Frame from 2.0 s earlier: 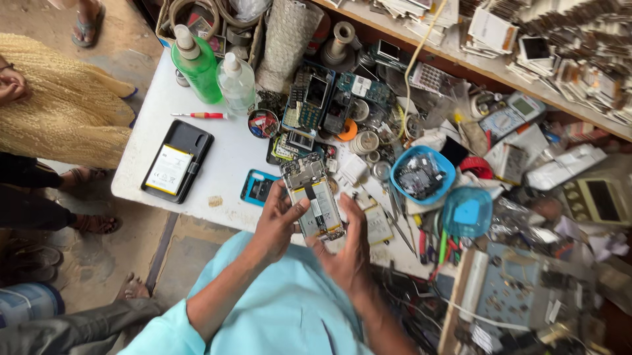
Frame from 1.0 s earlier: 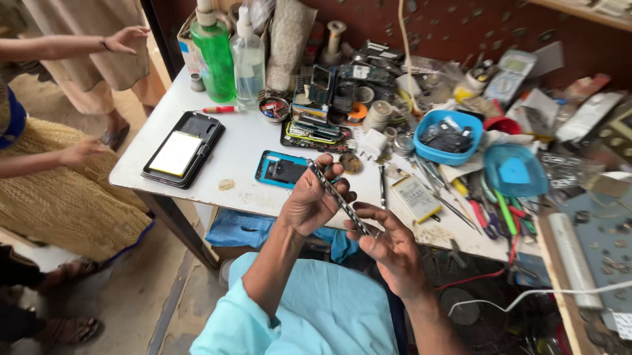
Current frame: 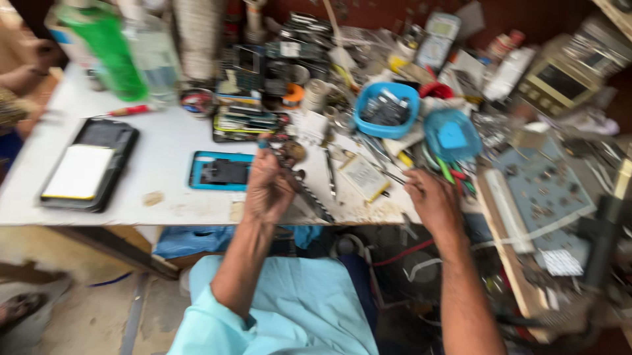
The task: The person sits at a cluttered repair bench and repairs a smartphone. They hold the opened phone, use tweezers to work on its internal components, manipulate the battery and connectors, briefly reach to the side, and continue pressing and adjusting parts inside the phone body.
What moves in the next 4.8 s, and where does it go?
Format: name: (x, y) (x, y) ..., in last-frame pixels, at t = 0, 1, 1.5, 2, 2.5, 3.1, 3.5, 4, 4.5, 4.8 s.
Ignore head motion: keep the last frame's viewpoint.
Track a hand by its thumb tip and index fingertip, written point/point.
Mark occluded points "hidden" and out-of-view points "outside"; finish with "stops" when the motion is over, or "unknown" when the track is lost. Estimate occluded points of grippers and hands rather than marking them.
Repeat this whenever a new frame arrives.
metal tweezers: (395, 177) (347, 157) (346, 155) (347, 156) (347, 155) (344, 151) (342, 151) stops
left hand: (275, 162)/(269, 130) (280, 153)/(279, 131) (280, 151)/(280, 130) stops
right hand: (406, 186)/(407, 171) (324, 165)/(333, 151) (323, 163)/(332, 151) (325, 165)/(334, 152) (324, 163)/(334, 151) (321, 161)/(331, 149) (320, 160)/(331, 148) (321, 161)/(331, 149) (319, 157)/(331, 145) (318, 157)/(331, 145)

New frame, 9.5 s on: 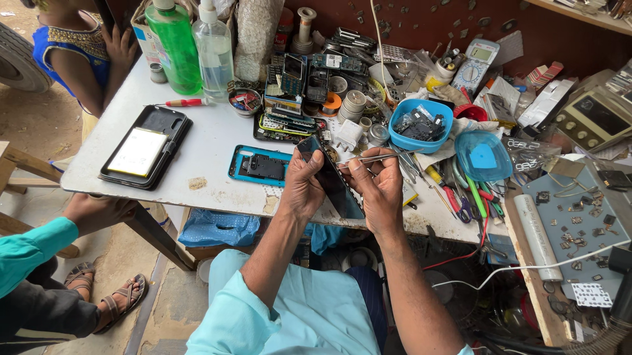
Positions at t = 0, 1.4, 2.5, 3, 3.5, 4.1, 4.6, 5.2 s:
opened smartphone: (331, 178) (329, 236) (329, 265) (329, 274) (328, 281) (331, 281) (332, 284) (335, 236)
metal tweezers: (375, 157) (438, 208) stops
left hand: (320, 149)/(316, 140) (302, 200)/(328, 171) (317, 243)/(299, 194) (321, 255)/(304, 201) (321, 262)/(302, 207) (321, 261)/(298, 205) (327, 263)/(312, 210) (314, 209)/(303, 181)
right hand: (354, 162)/(364, 152) (359, 255)/(342, 251) (358, 285)/(351, 272) (348, 282)/(346, 256) (334, 259)/(331, 233) (331, 257)/(329, 240) (332, 258)/(331, 242) (364, 256)/(356, 230)

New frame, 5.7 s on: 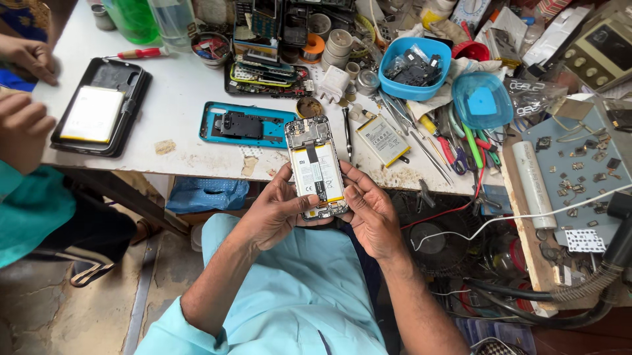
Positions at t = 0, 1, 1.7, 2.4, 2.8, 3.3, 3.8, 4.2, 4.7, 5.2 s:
opened smartphone: (316, 168) (297, 146) (270, 132) (264, 132) (260, 130) (262, 132) (261, 131) (263, 132) (263, 134) (259, 130)
metal tweezers: (432, 161) (432, 161) (311, 170) (294, 180) (289, 179) (298, 168) (297, 183) (300, 185) (301, 183) (311, 182)
left hand: (315, 199)/(313, 161) (314, 183)/(293, 143) (294, 166)/(265, 119) (293, 162)/(261, 118) (286, 163)/(245, 111) (286, 162)/(255, 116) (289, 160)/(256, 115) (290, 164)/(257, 118) (291, 167)/(255, 120) (274, 147)/(257, 120)
right hand: (350, 189)/(340, 164) (443, 161)/(448, 147) (309, 163)/(304, 136) (311, 163)/(290, 143) (303, 164)/(285, 143) (306, 157)/(305, 122) (311, 156)/(294, 145) (307, 164)/(296, 147) (305, 164)/(300, 143) (301, 178)/(294, 159)

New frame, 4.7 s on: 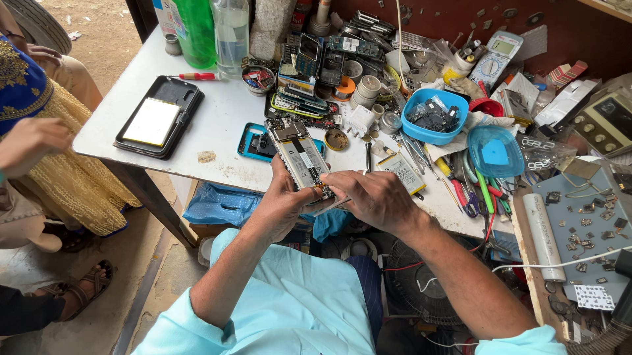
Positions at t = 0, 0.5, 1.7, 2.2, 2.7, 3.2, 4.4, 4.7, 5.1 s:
opened smartphone: (299, 160) (297, 155) (282, 154) (254, 151) (254, 152) (286, 163) (288, 165) (291, 163) (302, 168)
metal tweezers: (334, 205) (345, 205) (333, 182) (334, 152) (356, 171) (365, 192) (371, 190) stops
small circuit board: hidden hidden hidden hidden hidden hidden hidden (446, 98) (396, 188)
left hand: (319, 192)/(292, 146) (307, 172)/(294, 146) (296, 174)/(277, 147) (268, 168)/(250, 144) (272, 180)/(250, 142) (298, 193)/(279, 155) (302, 193)/(279, 155) (307, 190)/(287, 154) (322, 204)/(297, 162)
right hand: (333, 191)/(332, 171) (329, 203)/(325, 184) (322, 191)/(309, 182) (317, 156)/(316, 145) (338, 175)/(342, 164) (383, 191)/(378, 176) (432, 112)/(430, 107) (450, 99)/(450, 91) (407, 192)/(415, 174)

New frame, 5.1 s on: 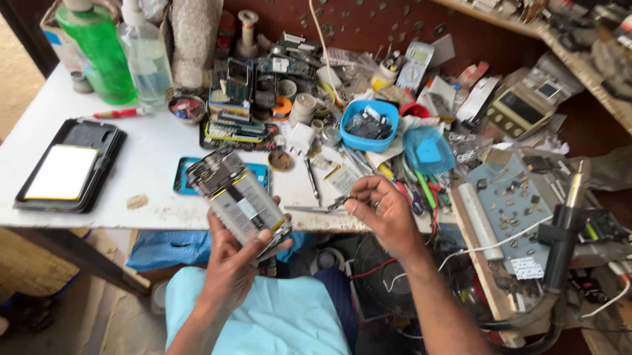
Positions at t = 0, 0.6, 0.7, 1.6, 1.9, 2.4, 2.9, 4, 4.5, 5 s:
opened smartphone: (240, 201) (257, 204) (256, 204) (260, 203) (262, 203) (263, 202) (253, 203) (262, 204) stops
small circuit board: (338, 203) (305, 234) (304, 234) (303, 238) (305, 241) (307, 240) (299, 237) (303, 241) stops
left hand: (266, 235)/(234, 195) (292, 242)/(255, 198) (291, 243)/(253, 198) (294, 243)/(261, 204) (295, 245)/(261, 201) (296, 246)/(259, 200) (288, 244)/(254, 201) (275, 225)/(258, 197) (278, 231)/(261, 200) (281, 234)/(263, 205)
right hand: (348, 206)/(353, 187) (314, 242)/(317, 222) (312, 240)/(315, 223) (312, 233)/(313, 228) (316, 236)/(311, 229) (317, 230)/(317, 227) (375, 230)/(378, 218) (319, 242)/(327, 226) (314, 242)/(332, 228) (315, 239)/(332, 227)

